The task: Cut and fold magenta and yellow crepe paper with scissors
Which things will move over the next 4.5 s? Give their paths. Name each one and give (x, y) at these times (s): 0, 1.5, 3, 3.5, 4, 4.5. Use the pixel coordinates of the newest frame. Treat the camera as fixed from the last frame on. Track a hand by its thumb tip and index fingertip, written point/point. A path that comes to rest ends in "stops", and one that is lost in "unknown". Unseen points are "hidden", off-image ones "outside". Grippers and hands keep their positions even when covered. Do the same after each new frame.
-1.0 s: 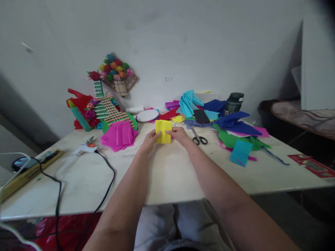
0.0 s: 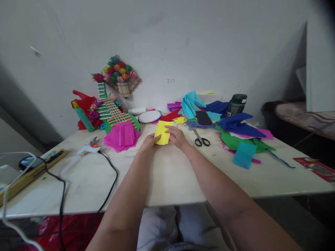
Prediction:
left hand: (162, 136)/(164, 133) (166, 137)/(167, 134) (169, 142)/(170, 139) (169, 142)/(170, 139) (167, 139)/(168, 135) (167, 137)/(167, 135)
right hand: (171, 136)/(164, 133) (173, 128)/(174, 130) (174, 129)/(175, 132) (174, 129)/(174, 131) (166, 132)/(168, 134) (166, 136)/(170, 138)

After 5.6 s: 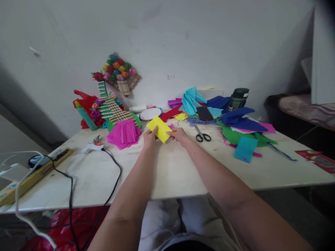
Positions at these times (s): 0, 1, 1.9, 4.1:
folded yellow crepe paper: (160, 129) (163, 128) (159, 130) (146, 128)
black-handled scissors: (202, 135) (202, 135) (202, 135) (189, 135)
left hand: (159, 126)/(158, 127) (162, 128)/(162, 127) (160, 129)/(159, 127) (145, 128)/(143, 126)
right hand: (166, 132)/(169, 134) (170, 128)/(174, 129) (177, 124)/(177, 127) (190, 136)/(190, 132)

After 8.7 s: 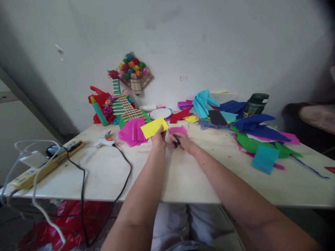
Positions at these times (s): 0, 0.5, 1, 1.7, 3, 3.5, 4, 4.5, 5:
black-handled scissors: (173, 137) (174, 138) (174, 139) (173, 139) (173, 138) (175, 137) (174, 138) (178, 134) (196, 131)
left hand: (162, 126)/(158, 125) (162, 126)/(158, 126) (162, 126)/(158, 125) (161, 127)/(157, 126) (163, 127)/(159, 127) (166, 128)/(163, 127) (165, 128)/(163, 127) (165, 127)/(161, 126) (168, 128)/(165, 125)
right hand: (169, 136)/(171, 139) (169, 137)/(172, 139) (168, 137)/(171, 139) (167, 140)/(170, 139) (166, 139)/(171, 138) (168, 136)/(172, 137) (168, 137)/(171, 137) (171, 133)/(174, 133) (202, 124)/(197, 127)

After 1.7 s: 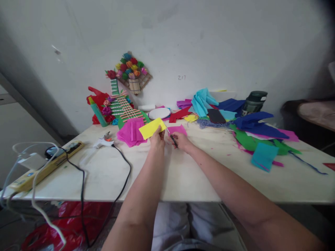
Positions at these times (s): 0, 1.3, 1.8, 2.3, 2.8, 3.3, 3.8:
folded yellow crepe paper: (152, 128) (154, 128) (157, 128) (156, 128) (155, 128) (159, 126) (167, 127)
black-handled scissors: (172, 138) (172, 137) (174, 136) (173, 137) (177, 133) (195, 130) (190, 125)
left hand: (160, 126)/(156, 126) (162, 127)/(158, 126) (165, 127)/(162, 127) (164, 127)/(162, 126) (164, 127)/(160, 126) (167, 127)/(164, 124) (175, 131)/(171, 126)
right hand: (166, 139)/(170, 139) (165, 138)/(170, 138) (167, 135)/(171, 137) (167, 136)/(170, 136) (170, 133)/(173, 133) (201, 123)/(196, 126) (182, 124)/(186, 124)

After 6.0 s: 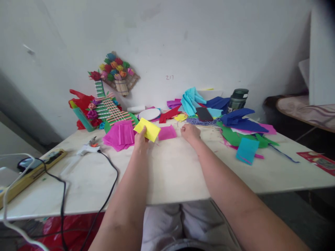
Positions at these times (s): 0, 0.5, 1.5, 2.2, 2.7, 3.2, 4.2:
folded yellow crepe paper: (148, 130) (154, 132) (154, 132) (155, 133) (155, 134) (158, 143) (156, 141)
small magenta crepe paper sheet: (167, 133) (166, 126) (170, 130) (167, 126) (165, 130) (156, 129) (157, 132)
left hand: (146, 126)/(144, 125) (154, 128)/(153, 126) (154, 128)/(153, 128) (155, 129)/(155, 129) stops
right hand: (182, 129)/(182, 129) (174, 127)/(173, 128) (176, 125)/(177, 125) (178, 124)/(178, 121) (174, 127)/(174, 120) (168, 128)/(167, 124) (165, 135)/(164, 128)

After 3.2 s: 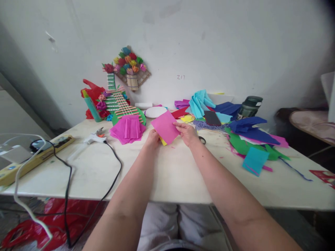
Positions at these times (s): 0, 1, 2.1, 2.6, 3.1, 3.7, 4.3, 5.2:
small magenta crepe paper sheet: (166, 127) (166, 129) (167, 129) (167, 129) (167, 129) (168, 130) (173, 133) (173, 134)
left hand: (165, 127)/(164, 126) (165, 126)/(163, 127) (166, 128)/(166, 127) (166, 128)/(166, 128) (165, 128)/(165, 127) (166, 128)/(167, 127) (171, 131)/(172, 130) (172, 132)/(173, 131)
right hand: (175, 127)/(174, 123) (171, 134)/(171, 127) (173, 132)/(172, 125) (172, 132)/(172, 126) (173, 132)/(173, 126) (174, 131)/(180, 121) (178, 126)/(181, 133) (178, 127)/(178, 131)

